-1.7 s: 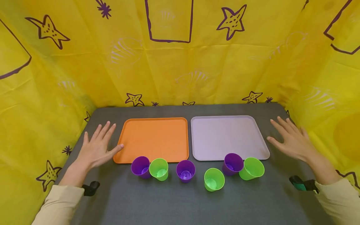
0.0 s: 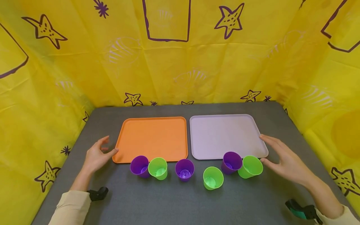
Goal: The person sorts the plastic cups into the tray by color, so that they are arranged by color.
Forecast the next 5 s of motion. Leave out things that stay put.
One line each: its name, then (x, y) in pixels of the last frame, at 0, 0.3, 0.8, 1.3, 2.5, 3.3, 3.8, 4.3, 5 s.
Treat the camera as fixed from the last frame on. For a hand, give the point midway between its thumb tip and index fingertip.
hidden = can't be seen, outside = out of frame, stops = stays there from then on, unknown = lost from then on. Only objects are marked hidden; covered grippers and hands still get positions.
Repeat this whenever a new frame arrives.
green plastic cup: (251, 167) (251, 167) (251, 167) (251, 167) (255, 162) (246, 132) (226, 123) (200, 116) (172, 117)
left hand: (109, 143) (111, 147) (113, 151) stops
right hand: (261, 150) (259, 155) (257, 161) (254, 164) (253, 162) (244, 132) (223, 122) (196, 114) (167, 115)

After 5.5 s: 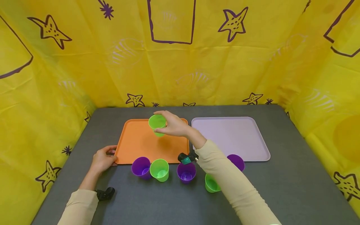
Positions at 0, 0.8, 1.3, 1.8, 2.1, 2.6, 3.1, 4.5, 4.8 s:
green plastic cup: (157, 125) (143, 130) (136, 132) (131, 134) stops
right hand: (152, 122) (137, 128) (131, 129) (125, 131) (124, 131) (124, 127) (126, 126) (152, 162) (155, 167)

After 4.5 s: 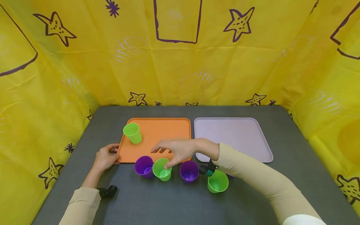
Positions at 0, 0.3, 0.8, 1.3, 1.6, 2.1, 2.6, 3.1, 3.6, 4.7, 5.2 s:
green plastic cup: (163, 169) (163, 169) (163, 170) (163, 167) (163, 162) (161, 149) (157, 140) (155, 134) stops
right hand: (155, 161) (159, 167) (159, 170) (159, 167) (160, 162) (158, 148) (154, 137) (152, 130) (153, 129) (155, 125) (161, 126)

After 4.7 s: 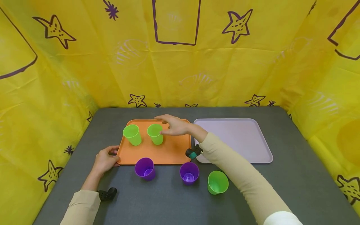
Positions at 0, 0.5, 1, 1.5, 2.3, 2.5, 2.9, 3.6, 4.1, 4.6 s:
green plastic cup: (218, 182) (218, 182) (218, 182) (218, 182) (218, 182) (218, 182) (218, 182) (218, 180) (215, 164) (204, 151)
right hand: (154, 127) (160, 128) (174, 136) (196, 148) (213, 179) (214, 184) (213, 185) (214, 182) (211, 166) (200, 151)

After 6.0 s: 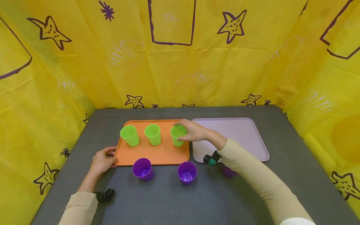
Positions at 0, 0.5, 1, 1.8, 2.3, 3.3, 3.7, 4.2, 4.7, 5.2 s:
right hand: (173, 133) (171, 131) (170, 131) (177, 126) (195, 121) (246, 121) (260, 129) (267, 143) (267, 148) (265, 150)

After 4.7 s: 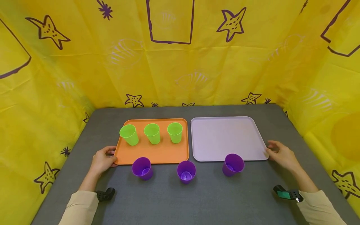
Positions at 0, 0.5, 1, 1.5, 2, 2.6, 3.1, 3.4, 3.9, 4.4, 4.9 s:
purple plastic cup: (142, 168) (142, 168) (142, 168) (142, 168) (142, 168) (142, 168) (142, 168) (142, 168) (144, 157) (151, 143) (169, 129)
left hand: (113, 155) (113, 154) (111, 151) (115, 150) (128, 156) (139, 165) (141, 168) (142, 167) (143, 157) (150, 143) (171, 130)

